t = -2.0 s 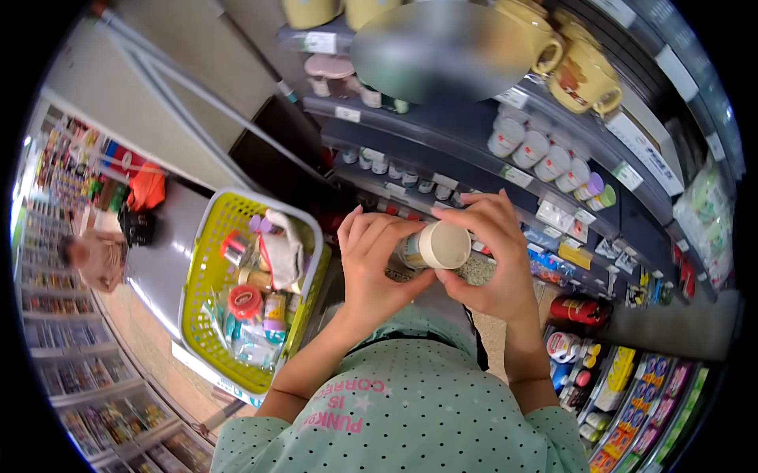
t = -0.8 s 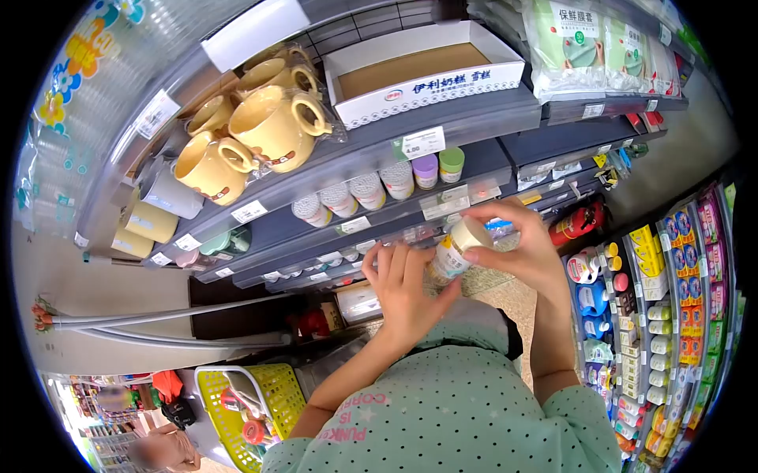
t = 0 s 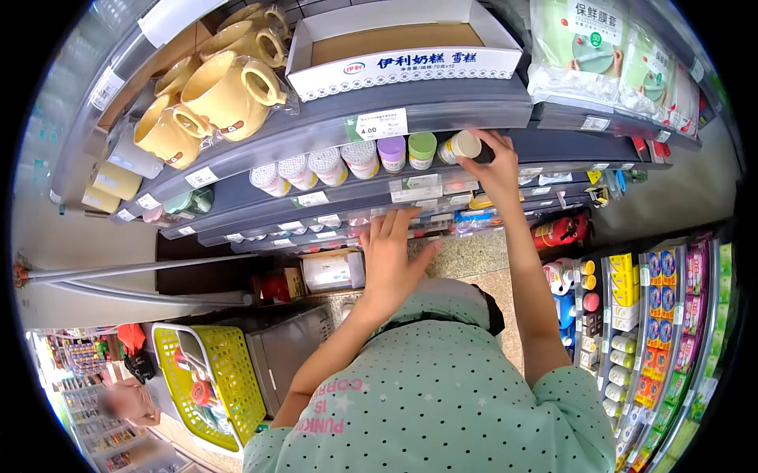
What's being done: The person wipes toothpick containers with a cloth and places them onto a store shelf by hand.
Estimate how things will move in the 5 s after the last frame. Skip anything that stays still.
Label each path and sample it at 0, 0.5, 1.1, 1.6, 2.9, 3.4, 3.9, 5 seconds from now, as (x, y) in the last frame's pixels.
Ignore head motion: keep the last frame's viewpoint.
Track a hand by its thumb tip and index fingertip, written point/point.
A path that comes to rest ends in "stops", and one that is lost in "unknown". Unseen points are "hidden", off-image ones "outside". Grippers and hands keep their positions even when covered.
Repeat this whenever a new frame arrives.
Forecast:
white cloth with red trim: (189, 358) (189, 358) (189, 358) (189, 358) (189, 358) (188, 356) (177, 369) (187, 368)
left hand: (434, 243)/(419, 213) (432, 237)/(419, 210) (431, 238)/(419, 211) (416, 242)/(412, 234) (188, 371)/(178, 370) (200, 384)/(188, 383) (197, 383)/(179, 388) (197, 393)/(183, 390)
right hand: (461, 161)/(466, 130) (451, 160)/(445, 126) (449, 159)/(453, 119) (430, 209)/(426, 192) (188, 353)/(170, 356) (190, 339)/(183, 348) (175, 360)/(168, 357) (195, 353)/(170, 348)

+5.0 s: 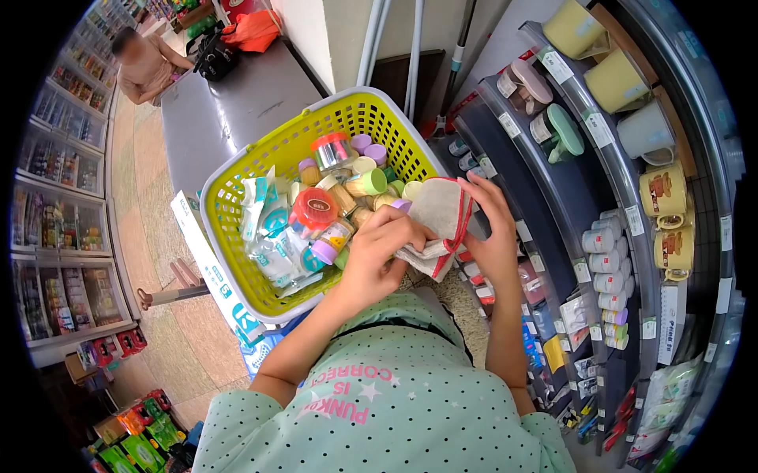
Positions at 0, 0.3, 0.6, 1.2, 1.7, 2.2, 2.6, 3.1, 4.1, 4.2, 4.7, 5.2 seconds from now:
white cloth with red trim: (436, 225) (434, 222) (427, 222) (439, 225) (434, 246) (438, 249) (447, 258) (459, 261) (451, 246) (448, 246) (441, 276) (441, 247)
purple-lidded toothpick container: (392, 207) (392, 207) (392, 207) (392, 207) (392, 207) (392, 207) (394, 213) (398, 212) (417, 244) (417, 244) (421, 245) (410, 241)
left hand: (403, 259)/(417, 245) (417, 262)/(421, 237) (425, 227)/(411, 205) (436, 242)/(418, 194) (417, 258)/(428, 226) (362, 250)/(367, 205) (375, 233)/(394, 201) (392, 225)/(405, 199) (419, 260)/(421, 227) stops
right hand: (457, 227)/(456, 186) (470, 229)/(460, 200) (444, 248)/(456, 198) (442, 252)/(463, 185) (440, 264)/(430, 227) (448, 262)/(440, 257) (456, 279)/(456, 263) (464, 280)/(470, 259) (451, 259)/(452, 232) (447, 258)/(448, 233) (446, 280)/(437, 261) (435, 265)/(430, 245)

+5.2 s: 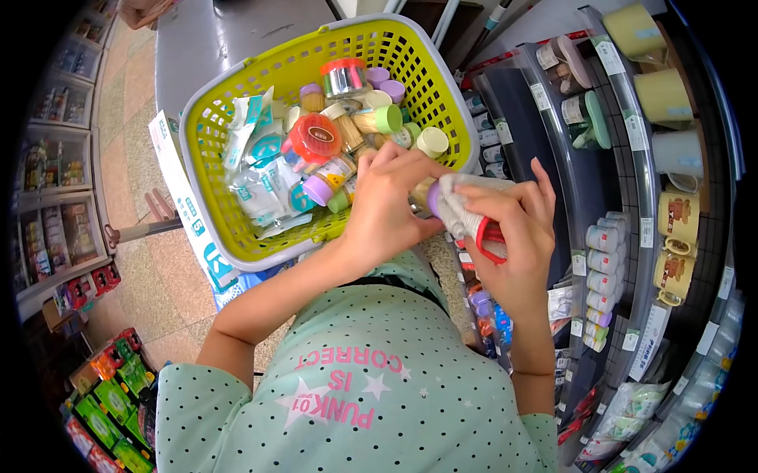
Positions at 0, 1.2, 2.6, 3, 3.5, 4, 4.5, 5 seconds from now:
white cloth with red trim: (474, 210) (496, 199) (497, 214) (468, 201) (450, 228) (521, 229) (531, 218) (548, 217)
purple-lidded toothpick container: (430, 195) (439, 197) (429, 183) (426, 187) (424, 177) (455, 164) (472, 177) (468, 223)
left hand: (437, 221)/(446, 179) (441, 220)/(441, 179) (418, 207)/(429, 162) (414, 207)/(425, 170) (410, 200)/(415, 161) (454, 196)/(445, 158) (463, 218)/(465, 160) (448, 210)/(484, 192)
right hand: (460, 229)/(466, 206) (496, 214)/(504, 195) (497, 231)/(509, 215) (459, 223)/(466, 205) (448, 240)/(457, 227) (506, 240)/(541, 241) (522, 220)/(551, 221) (553, 246)/(568, 236)

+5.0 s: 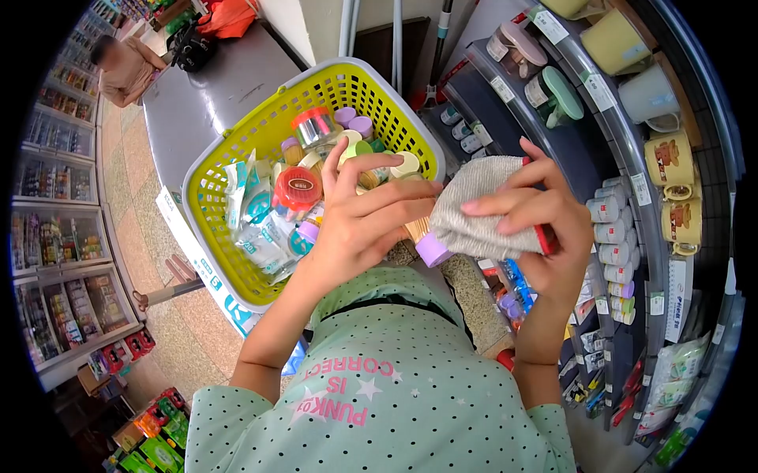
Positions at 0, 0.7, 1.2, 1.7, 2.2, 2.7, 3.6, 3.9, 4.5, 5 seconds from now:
white cloth with red trim: (488, 209) (512, 217) (499, 205) (453, 208) (467, 210) (434, 215) (431, 213) (467, 202) (425, 211) (476, 201)
purple-lidded toothpick container: (423, 234) (439, 234) (431, 197) (401, 188) (402, 200) (399, 210) (395, 210) (404, 199) (397, 193) (409, 198)
left hand: (410, 227)/(432, 203) (424, 240)/(438, 201) (441, 231)/(422, 179) (416, 208)/(403, 163) (398, 221)/(386, 182) (391, 233)/(385, 197) (393, 234)/(388, 196) (397, 226)/(384, 192) (387, 224)/(381, 191) (400, 226)/(386, 193)
right hand: (504, 235)/(511, 222) (529, 236)/(530, 226) (506, 218)/(516, 201) (456, 217)/(464, 204) (467, 220)/(479, 210) (429, 238)/(419, 220) (428, 233)/(416, 218) (469, 221)/(460, 196) (422, 232)/(409, 223) (477, 222)/(468, 201)

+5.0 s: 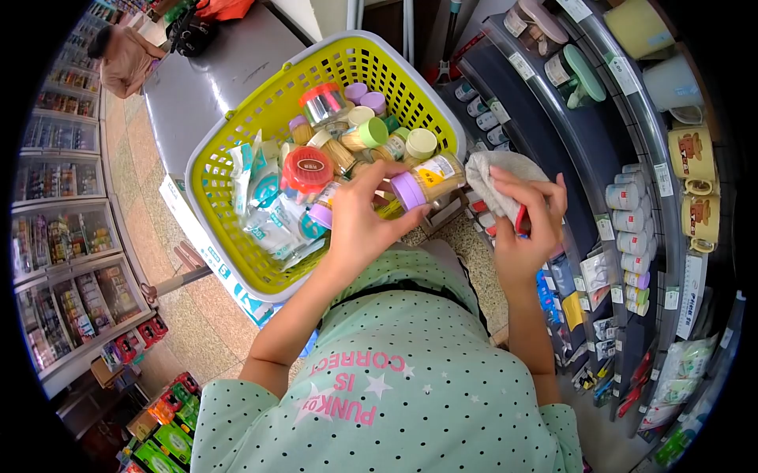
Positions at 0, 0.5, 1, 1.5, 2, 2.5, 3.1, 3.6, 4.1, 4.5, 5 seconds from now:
white cloth with red trim: (502, 184) (474, 197) (445, 202) (487, 185) (442, 196) (501, 190) (493, 189) (515, 226) (526, 211) (540, 221) (512, 192)
purple-lidded toothpick container: (429, 180) (426, 188) (425, 186) (425, 185) (418, 172) (421, 171) (433, 186) (437, 207) (445, 206) (448, 178) (456, 189)
left hand: (419, 209)/(403, 174) (422, 208)/(408, 173) (405, 212)/(412, 175) (418, 212)/(406, 172) (404, 206)/(399, 169) (414, 203)/(391, 167) (430, 219)/(414, 185) (423, 245)/(418, 184) (430, 245)/(419, 184) (436, 199)/(432, 178) (446, 208)/(446, 194)
right hand: (502, 208)/(494, 185) (475, 222)/(463, 207) (442, 230)/(430, 221) (494, 207)/(483, 188) (442, 222)/(430, 215) (503, 216)/(494, 196) (495, 205)/(501, 182) (521, 248)/(522, 233) (527, 230)/(534, 202) (536, 245)/(553, 221) (504, 210)/(522, 189)

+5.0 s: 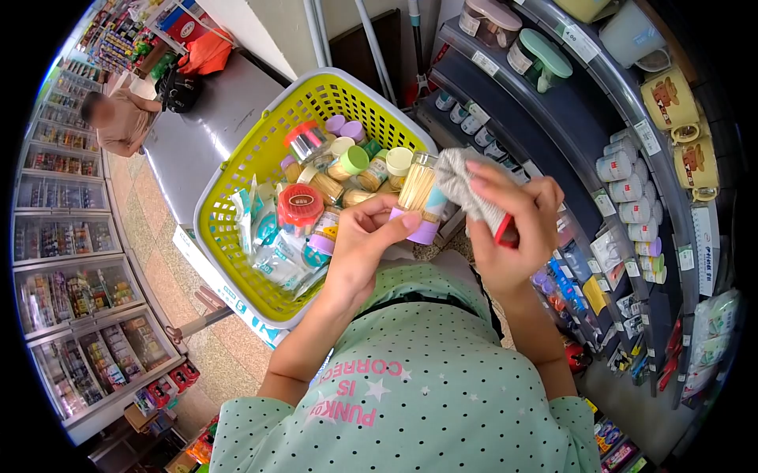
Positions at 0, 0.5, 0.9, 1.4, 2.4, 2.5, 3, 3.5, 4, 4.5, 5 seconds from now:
white cloth with red trim: (475, 189) (461, 221) (461, 163) (370, 166) stops
purple-lidded toothpick container: (422, 197) (417, 199) (385, 189) (349, 188) (460, 208) (491, 208) (621, 262) (653, 289) (655, 318) (655, 324) (658, 296)
left hand: (414, 217)/(414, 205) (405, 220)/(408, 211) (391, 222)/(368, 195) (348, 219)/(319, 184) (481, 234)/(459, 175) (501, 248)/(490, 167) (582, 291)/(644, 232) (626, 292)/(671, 280) (636, 317)/(671, 315) (635, 331)/(675, 318) (630, 297)/(653, 278)
right hand: (469, 208)/(473, 184) (457, 241)/(451, 225) (464, 176)/(459, 158) (394, 197)/(378, 185) (452, 233)/(472, 180) (479, 237)/(507, 183) (620, 279)/(623, 232) (660, 302)/(672, 273) (655, 321)/(664, 299) (659, 327)/(661, 311) (653, 302)/(668, 287)

